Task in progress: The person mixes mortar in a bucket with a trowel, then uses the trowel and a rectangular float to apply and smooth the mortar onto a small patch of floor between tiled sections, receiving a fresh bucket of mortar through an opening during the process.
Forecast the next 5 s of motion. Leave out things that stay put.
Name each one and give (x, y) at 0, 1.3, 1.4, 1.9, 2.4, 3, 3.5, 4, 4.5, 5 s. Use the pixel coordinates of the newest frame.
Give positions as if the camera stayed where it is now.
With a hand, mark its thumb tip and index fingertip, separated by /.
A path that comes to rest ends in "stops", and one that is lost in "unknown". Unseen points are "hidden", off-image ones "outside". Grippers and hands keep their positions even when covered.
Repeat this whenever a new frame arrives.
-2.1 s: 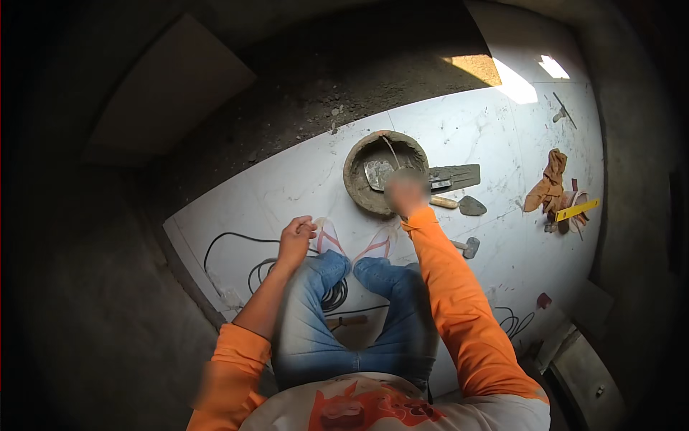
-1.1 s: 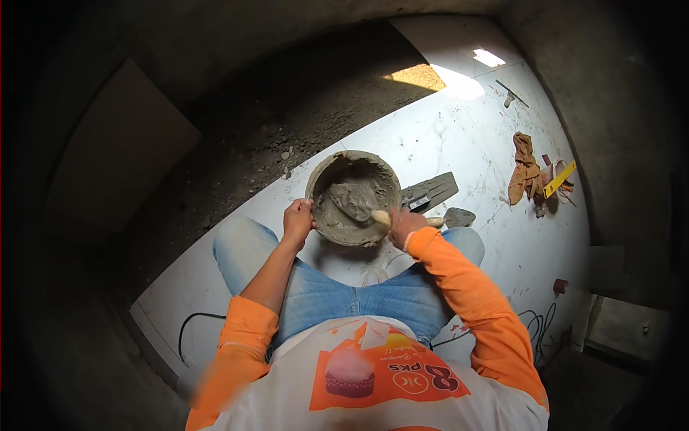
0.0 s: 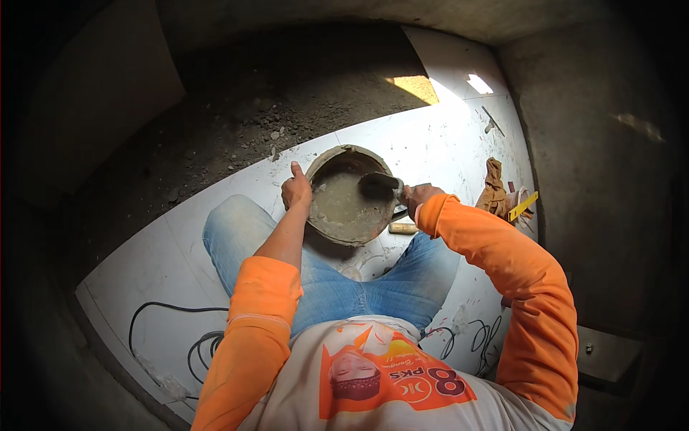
round mortar bucket with wire handle: (349, 195) (343, 186) (342, 184) (340, 184) (341, 184) (348, 200) (347, 223) stops
mortar-coated trowel with wooden handle: (392, 187) (386, 199) (386, 198) (370, 181) (394, 170) (394, 208) (379, 255) (352, 232) (390, 241) (378, 203)
left hand: (293, 162)/(299, 184) (292, 169)/(297, 182) (292, 168)/(296, 180) (291, 169)/(293, 177) (293, 165)/(296, 178) (305, 169)/(300, 194) (312, 183)/(301, 207) (300, 189)/(303, 204) (303, 183)/(304, 201) (312, 183)/(305, 202)
right hand: (415, 208)/(411, 187) (384, 225)/(385, 215) (387, 222)/(386, 213) (377, 212)/(373, 202) (413, 197)/(408, 182) (405, 207)/(410, 204) (387, 260)/(396, 270) (361, 237)/(356, 241) (399, 248)/(390, 256) (394, 221)/(391, 213)

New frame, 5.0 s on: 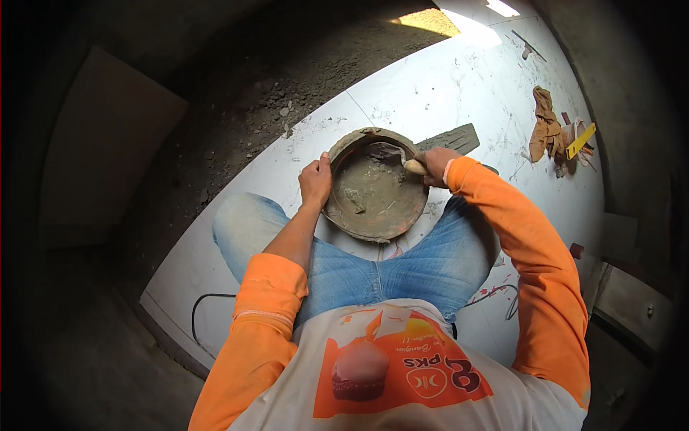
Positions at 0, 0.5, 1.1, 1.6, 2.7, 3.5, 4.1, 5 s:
mortar-coated trowel with wooden handle: (403, 161) (385, 202) (401, 166) (364, 175) (409, 177) (393, 204) (415, 168) (391, 214)
left hand: (326, 154)/(325, 174) (323, 154)/(324, 174) (323, 154)/(326, 174) (324, 152)/(326, 173) (329, 152)/(328, 174) (329, 154)/(331, 175) (336, 153)/(334, 175) (341, 157)/(336, 182)
right hand: (424, 178)/(421, 168) (402, 225)/(402, 218) (432, 189)/(427, 178) (393, 197)/(392, 191) (422, 200)/(418, 181) (397, 232)/(403, 211) (433, 203)/(429, 198) (390, 234)/(399, 222)

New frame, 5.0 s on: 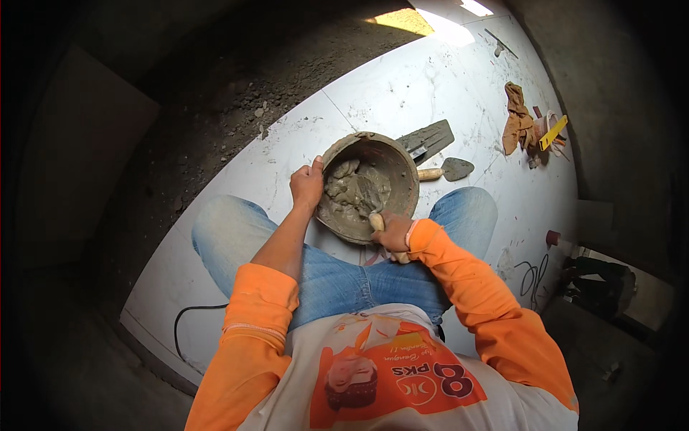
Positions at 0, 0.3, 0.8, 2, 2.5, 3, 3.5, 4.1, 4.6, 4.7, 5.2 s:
mortar-coated trowel with wooden handle: (374, 213) (400, 163) (401, 199) (384, 189) (391, 150) (402, 187) (386, 229) (404, 208) (395, 206) (388, 212) (379, 221)
right hand: (374, 233)/(381, 220) (419, 203)/(420, 194) (405, 216)/(414, 217) (384, 210)/(393, 194) (405, 175)/(410, 164) (419, 202)/(423, 203) (389, 243)/(389, 249) (421, 212)/(423, 220) (420, 208)/(429, 207) (412, 217)/(421, 215) (395, 236)/(398, 229)

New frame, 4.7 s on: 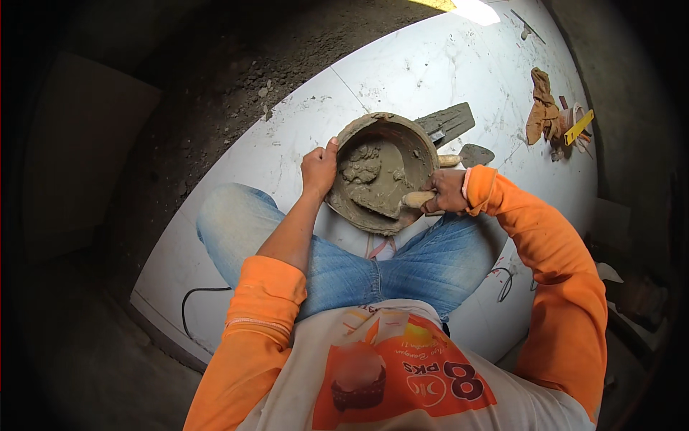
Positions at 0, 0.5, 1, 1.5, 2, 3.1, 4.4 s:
mortar-coated trowel with wooden handle: (398, 204) (389, 211) (414, 206) (388, 208) (369, 207) (436, 172) (411, 183)
left hand: (333, 140)/(328, 167) (333, 140)/(325, 169) (332, 139)/(325, 167) (332, 137)/(342, 153) (332, 141)/(339, 156) (344, 142)/(341, 154) (342, 137)/(338, 142)
right hand: (423, 211)/(434, 209) (405, 230)/(408, 220) (433, 218)/(429, 224) (414, 225)/(409, 216) (372, 226)/(374, 219) (460, 189)/(464, 182) (439, 204)/(437, 190)

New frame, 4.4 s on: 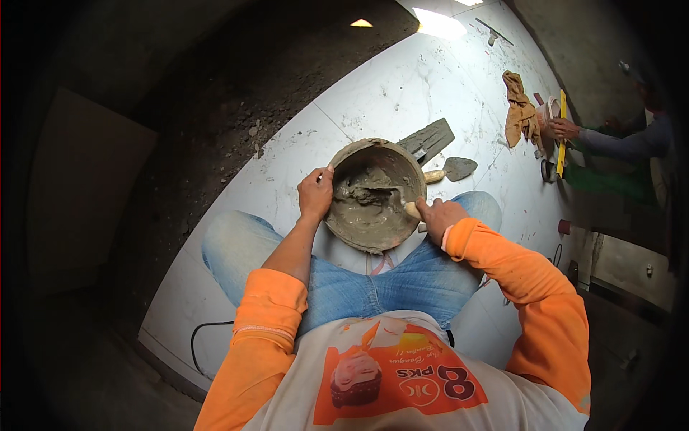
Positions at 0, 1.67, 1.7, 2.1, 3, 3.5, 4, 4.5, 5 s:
round mortar bucket with wire handle: (374, 195) (376, 194) (380, 193) (377, 195) (379, 193) (378, 198) (378, 207) (381, 193) (386, 190)
mortar-coated trowel with wooden handle: (399, 201) (405, 191) (409, 193) (387, 222) (407, 172) (415, 208) (391, 241) (369, 221) (422, 209)
left hand: (331, 166)/(329, 171) (333, 167)/(330, 173) (333, 167)/(330, 173) (331, 168)/(328, 173) (335, 166)/(332, 172) (339, 165)/(333, 176) (345, 170)/(336, 183) (334, 170)/(331, 187) (340, 165)/(336, 180)
right hand: (428, 217)/(425, 205) (426, 213)/(428, 196) (426, 213)/(428, 199) (396, 250)/(399, 253) (430, 206)/(433, 187) (433, 224)/(442, 224) (401, 260)/(402, 264) (372, 241)/(363, 241) (438, 236)/(439, 225)

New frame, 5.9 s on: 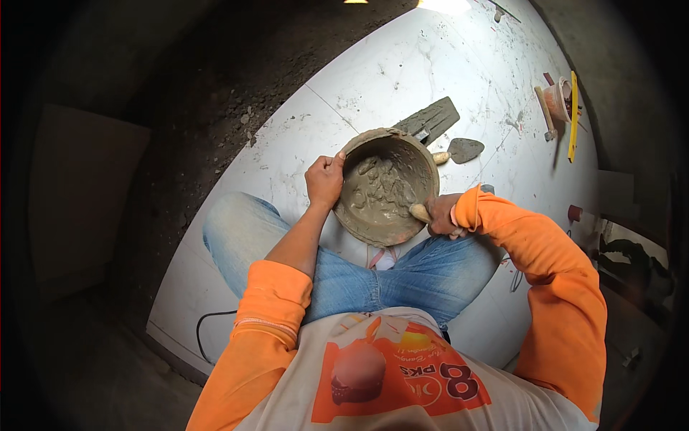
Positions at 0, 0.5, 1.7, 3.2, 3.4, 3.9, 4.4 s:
round mortar bucket with wire handle: (385, 186) (384, 180) (383, 172) (369, 194) (370, 192) (369, 188) (377, 184)
mortar-coated trowel with wooden handle: (412, 208) (394, 217) (427, 182) (389, 226) (369, 208) (414, 162) (378, 204)
left hand: (342, 153)/(335, 168) (337, 152)/(333, 169) (335, 149)/(332, 167) (314, 186)/(316, 193) (312, 194)/(318, 199) (317, 210)/(323, 217) (326, 229)/(334, 238)
right hand: (438, 224)/(446, 228) (395, 241)/(395, 241) (452, 215)/(453, 188) (395, 244)/(388, 253) (371, 229)/(361, 239) (435, 177)/(415, 174) (392, 235)/(394, 217)

